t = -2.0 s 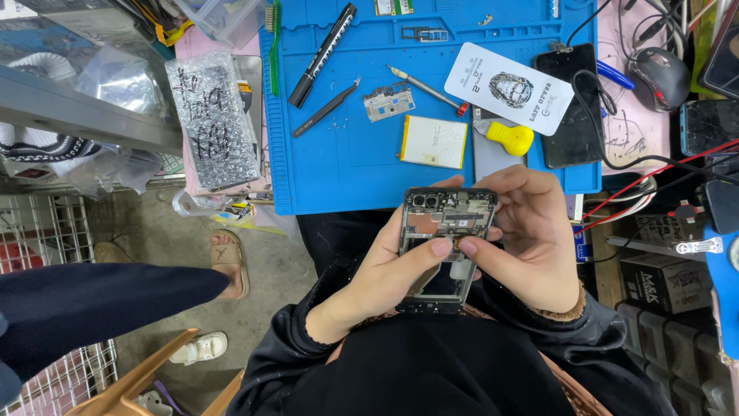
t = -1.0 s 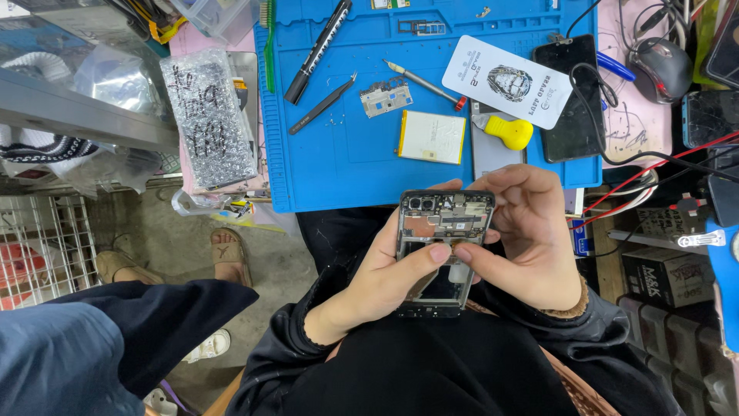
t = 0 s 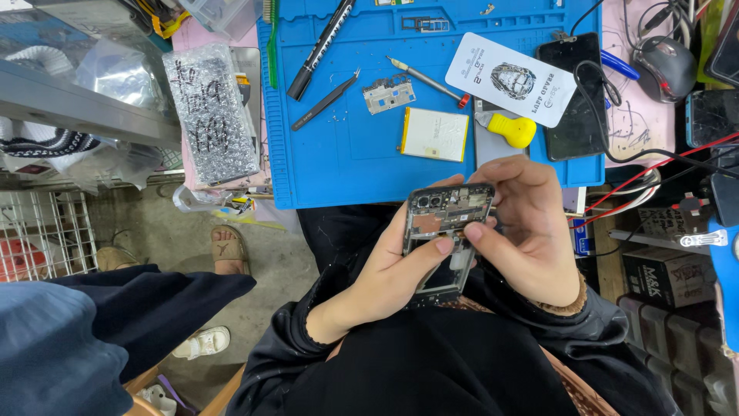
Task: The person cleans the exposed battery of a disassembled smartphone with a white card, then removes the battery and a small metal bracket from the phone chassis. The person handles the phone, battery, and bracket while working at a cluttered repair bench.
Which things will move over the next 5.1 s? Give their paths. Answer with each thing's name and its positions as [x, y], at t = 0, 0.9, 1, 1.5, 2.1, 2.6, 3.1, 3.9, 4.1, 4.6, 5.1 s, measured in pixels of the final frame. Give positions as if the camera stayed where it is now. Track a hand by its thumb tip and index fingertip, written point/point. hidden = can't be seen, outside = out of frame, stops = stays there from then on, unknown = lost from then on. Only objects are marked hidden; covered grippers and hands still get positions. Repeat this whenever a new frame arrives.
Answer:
opened smartphone chassis: [445, 245] [448, 249] [452, 251] [452, 252] [441, 252] [435, 248] [430, 244] stops
phone motherboard with copper foil: [453, 210] [458, 228] [462, 233] [461, 232] [449, 216] [441, 204] [431, 204] [429, 200] [430, 201] [424, 195] [421, 197]
left hand: [449, 239]/[459, 181] [445, 252]/[466, 205] [446, 256]/[470, 212] [443, 256]/[466, 210] [434, 237]/[456, 186] [425, 227]/[442, 184] [428, 221]/[442, 182] [427, 228]/[434, 169] [429, 234]/[434, 169] [424, 211]/[427, 165] [428, 226]/[428, 166]
right hand: [467, 231]/[494, 177] [457, 243]/[489, 194] [458, 252]/[495, 196] [462, 249]/[499, 192] [484, 229]/[500, 190] [478, 229]/[483, 198] [461, 222]/[450, 188] [462, 218]/[451, 188] [461, 221]/[446, 187] [457, 215]/[440, 181] [458, 215]/[439, 181]

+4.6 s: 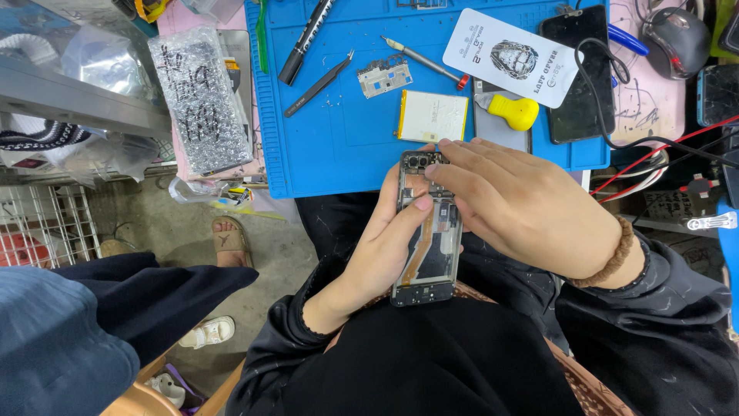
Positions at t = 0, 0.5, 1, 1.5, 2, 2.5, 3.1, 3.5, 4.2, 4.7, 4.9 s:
phone motherboard with copper foil: [424, 184] [421, 186] [423, 186] [422, 185] [422, 186] [445, 192] [436, 188] [421, 184] [422, 183] hidden hidden
left hand: [424, 200]/[428, 152] [428, 215]/[428, 154] [426, 215]/[428, 156] [428, 212]/[423, 151] [428, 210]/[430, 154] [429, 222]/[442, 157] [427, 211]/[432, 155] [418, 209]/[415, 152] [433, 213]/[417, 150] [432, 216]/[409, 147] [438, 224]/[406, 146]
right hand: [458, 204]/[440, 168] [459, 204]/[439, 168] [457, 204]/[445, 170] [456, 206]/[446, 171] [457, 204]/[450, 169] [503, 172]/[508, 134] [461, 206]/[465, 173] [432, 212]/[431, 195] [426, 206]/[423, 193] [421, 207]/[425, 195] [423, 208]/[430, 199]

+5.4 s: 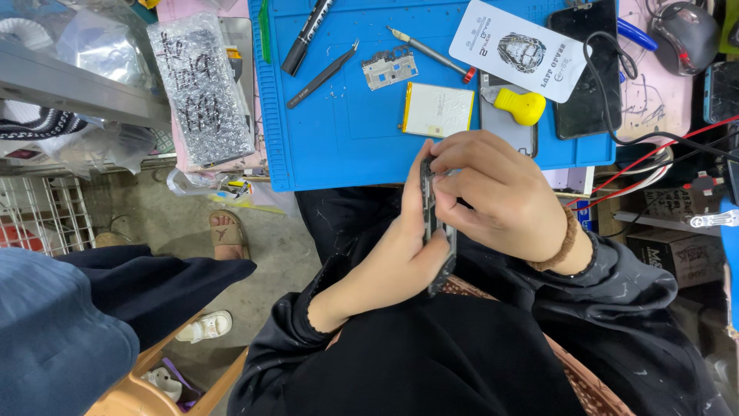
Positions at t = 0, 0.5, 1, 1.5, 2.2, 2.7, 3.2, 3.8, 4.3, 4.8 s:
opened smartphone chassis: [436, 229] [445, 219] [446, 224] [442, 222] [439, 220] [414, 164] [408, 158] stops
phone motherboard with copper foil: hidden [448, 183] [452, 206] [451, 202] [445, 189] [410, 122] [404, 117] [404, 116] [408, 116] [415, 113]
left hand: [443, 234]/[423, 142] [444, 207]/[441, 165] [446, 225]/[443, 189] [429, 219]/[426, 183] [436, 215]/[425, 167] [416, 141]/[408, 98] [410, 135]/[406, 91] [409, 132]/[403, 90] stops
right hand: [434, 187]/[450, 185] [459, 171]/[457, 146] [474, 204]/[469, 183] [500, 200]/[488, 178] [487, 179]/[487, 155] [423, 120]/[421, 108] [416, 126]/[416, 110] [415, 119]/[410, 98] [422, 94]/[424, 88] [433, 72]/[435, 65]

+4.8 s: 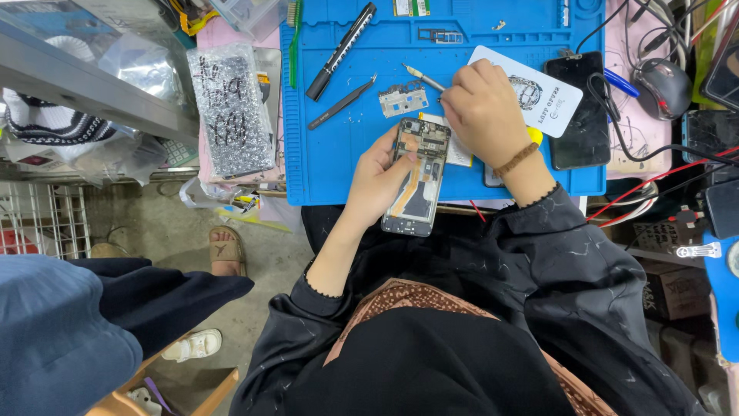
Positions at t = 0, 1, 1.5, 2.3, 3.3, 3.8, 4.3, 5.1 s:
right hand: [441, 104]/[444, 99] [418, 144]/[417, 137] [415, 142]/[418, 136] [414, 137]/[417, 129] [449, 105]/[456, 107] [447, 115]/[446, 112] [456, 110]/[449, 105] [427, 162]/[426, 138]

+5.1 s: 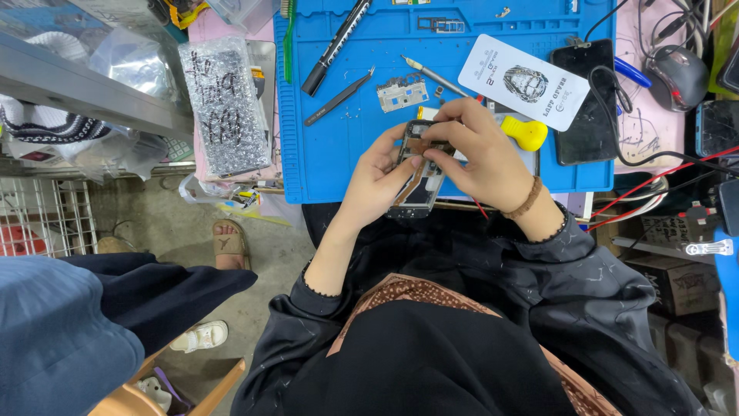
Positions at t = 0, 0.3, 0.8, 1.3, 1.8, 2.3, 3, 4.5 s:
opened smartphone chassis: [423, 170] [431, 169] [436, 191] [438, 206] [430, 205] [434, 210] [437, 214] [407, 166]
phone motherboard with copper foil: [420, 142] [442, 153] [444, 173] [446, 190] [437, 185] [427, 188] [428, 179] [406, 126]
left hand: [418, 160]/[419, 125] [423, 171]/[426, 139] [416, 189]/[418, 158] [416, 203]/[420, 170] [413, 204]/[413, 170] [418, 192]/[426, 179] [408, 183]/[418, 178] [406, 146]/[415, 122]
right hand: [429, 158]/[428, 134] [438, 166]/[451, 123] [481, 206]/[499, 149] [483, 222]/[485, 185] [478, 210]/[464, 178] [474, 203]/[464, 181] [463, 203]/[445, 179] [468, 86]/[462, 69]

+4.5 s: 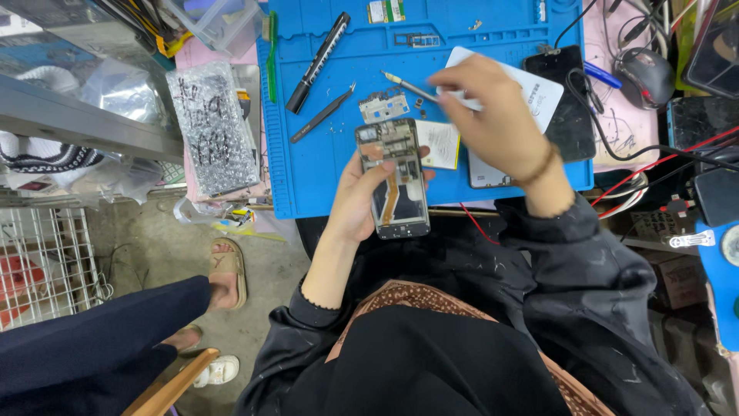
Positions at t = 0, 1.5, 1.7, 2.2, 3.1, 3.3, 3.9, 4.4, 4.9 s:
opened smartphone chassis: [394, 179] [394, 204] [394, 205] [396, 205] [398, 202] [396, 201] [379, 172] [392, 174] [402, 187]
phone motherboard with copper foil: [390, 141] [393, 151] [389, 154] [388, 152] [385, 151] [382, 150] [484, 63] [482, 57] [504, 64]
black tweezers: [322, 114] [528, 172] [482, 194] [459, 176] hidden hidden hidden hidden [538, 58]
left hand: [391, 160]/[398, 137] [350, 152]/[411, 140] [347, 154]/[406, 141] [344, 156]/[411, 150] [351, 154]/[409, 151] [346, 156]/[406, 150] [340, 130]/[390, 122] [379, 151]/[404, 123] [399, 178]/[408, 150]
right hand: [445, 101]/[438, 86] [573, 109]/[558, 97] [505, 158]/[488, 116] [442, 179]/[430, 158] [425, 173]/[413, 156] [420, 170]/[411, 156] [485, 101]/[484, 82] [461, 65]/[493, 55] [528, 72]/[523, 85]

